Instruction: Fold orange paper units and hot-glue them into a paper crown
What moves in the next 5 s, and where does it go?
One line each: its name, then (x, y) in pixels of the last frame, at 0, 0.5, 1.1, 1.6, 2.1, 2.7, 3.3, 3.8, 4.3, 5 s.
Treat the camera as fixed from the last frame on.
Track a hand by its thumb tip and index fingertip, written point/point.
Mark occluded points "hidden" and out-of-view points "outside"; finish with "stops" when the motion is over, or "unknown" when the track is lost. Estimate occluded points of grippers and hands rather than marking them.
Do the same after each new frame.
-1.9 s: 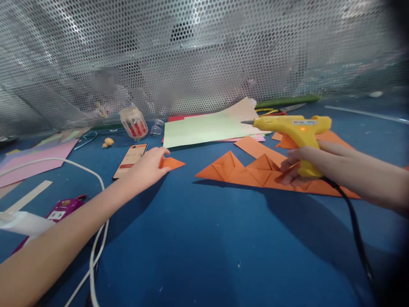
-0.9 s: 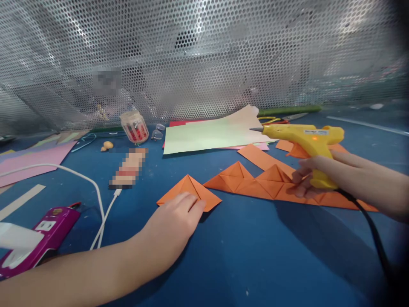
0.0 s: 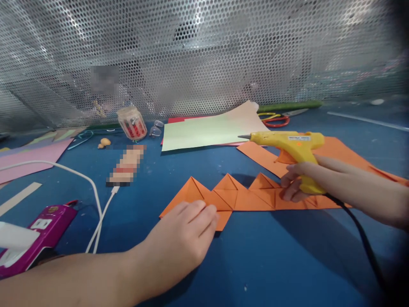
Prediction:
yellow hot glue gun: (295, 146) (292, 147) (290, 150) hidden hidden (250, 187) (267, 176) (289, 176) (292, 181) (274, 178)
folded orange paper unit: (194, 200) (195, 200) (196, 203) (196, 206) (197, 210) stops
zigzag orange paper crown strip: (284, 199) (281, 198) (278, 200) (255, 205) stops
left hand: (209, 221)/(216, 219) (203, 228)/(221, 221) (208, 233)/(224, 223) (236, 266)/(229, 228) (236, 302)/(231, 235) stops
right hand: (282, 168)/(291, 177) (278, 170)/(286, 175) (277, 173)/(283, 184) unknown

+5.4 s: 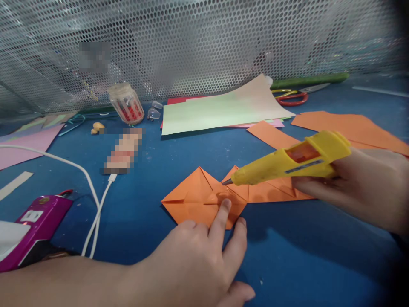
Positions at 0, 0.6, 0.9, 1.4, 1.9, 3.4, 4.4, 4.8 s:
yellow hot glue gun: (298, 161) (296, 165) (283, 171) (283, 170) (283, 168) (273, 169) (281, 163) (286, 165)
left hand: (253, 297)/(243, 225) (252, 293)/(242, 222) (252, 293)/(240, 223) (251, 291)/(237, 224) (248, 271)/(229, 222) (249, 279)/(230, 225) (249, 273)/(230, 226) (248, 271)/(231, 228)
right hand: (289, 172)/(298, 166) (295, 181)/(299, 171) (288, 186)/(300, 181) (292, 186)/(303, 178) (291, 186)/(301, 179) (279, 176)/(300, 186) (282, 172)/(310, 183) (291, 182)/(322, 186)

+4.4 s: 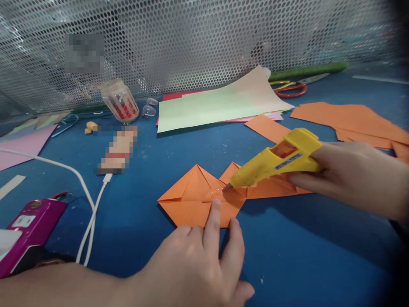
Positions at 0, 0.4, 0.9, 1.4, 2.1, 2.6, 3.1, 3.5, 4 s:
yellow hot glue gun: (280, 158) (286, 160) (289, 158) (292, 156) (282, 162) (275, 165) (273, 166) (273, 167) (278, 165)
right hand: (282, 167)/(310, 178) (292, 177)/(323, 180) (295, 178)/(318, 179) (302, 174)/(311, 171) (284, 179)/(297, 177) (277, 175)/(283, 174) unknown

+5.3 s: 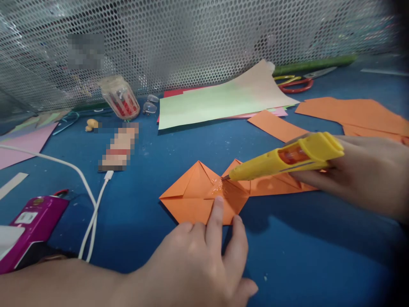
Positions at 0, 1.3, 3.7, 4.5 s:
yellow hot glue gun: (291, 159) (287, 162) (383, 109) (383, 109)
folded orange paper unit: (202, 193) (201, 193) (202, 190) (202, 183)
zigzag orange paper crown strip: (295, 184) (295, 184) (295, 184) (346, 164)
left hand: (254, 267)/(231, 221) (253, 267)/(231, 221) (228, 239)/(237, 207) (205, 214)/(220, 220)
right hand: (295, 169)/(308, 165) (284, 169)/(287, 161) unknown

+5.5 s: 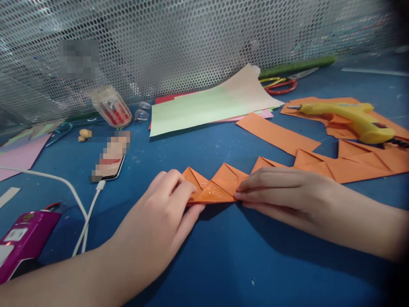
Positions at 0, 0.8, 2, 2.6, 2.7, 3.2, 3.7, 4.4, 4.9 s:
folded orange paper unit: (195, 186) (195, 187) (192, 186) (189, 183) (189, 183) (184, 184) (188, 185) (172, 186) (172, 186)
zigzag orange paper crown strip: (318, 169) (317, 170) (318, 173) (317, 171) (317, 171) (317, 171) (317, 171) (318, 177) (333, 191)
left hand: (193, 195)/(194, 206) (198, 188)/(187, 204) (195, 184)/(185, 194) (200, 180)/(200, 186) (199, 183)/(205, 190) (227, 229)/(215, 193) (231, 292)/(214, 200) (72, 247)/(115, 226) (166, 249)/(181, 223)
right hand: (251, 199)/(235, 209) (244, 196)/(241, 204) (244, 195)/(222, 192) (246, 194)/(219, 195) (247, 194)/(220, 194) (247, 195)/(218, 195) (248, 212)/(213, 195) (314, 187)/(291, 155) (309, 198)/(287, 155)

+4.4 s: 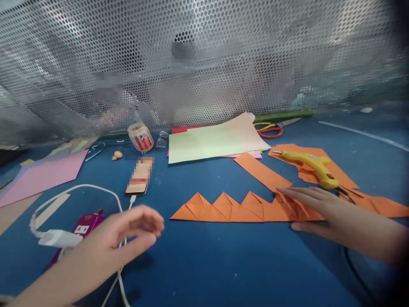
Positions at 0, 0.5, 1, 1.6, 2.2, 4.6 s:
folded orange paper unit: (197, 209) (197, 209) (179, 221) (177, 210) (181, 210) (211, 196)
zigzag orange paper crown strip: (286, 210) (284, 220) (273, 223) (272, 228) (278, 241) (229, 244)
left hand: (163, 231)/(167, 226) (191, 242)/(195, 232) (186, 244)/(193, 237) (186, 235)/(171, 223) (182, 237)/(186, 229) (207, 195)/(216, 180)
right hand: (286, 217)/(273, 190) (277, 223)/(265, 193) (274, 226)/(260, 193) (270, 235)/(256, 199) (271, 249)/(261, 229) (248, 180)/(244, 175)

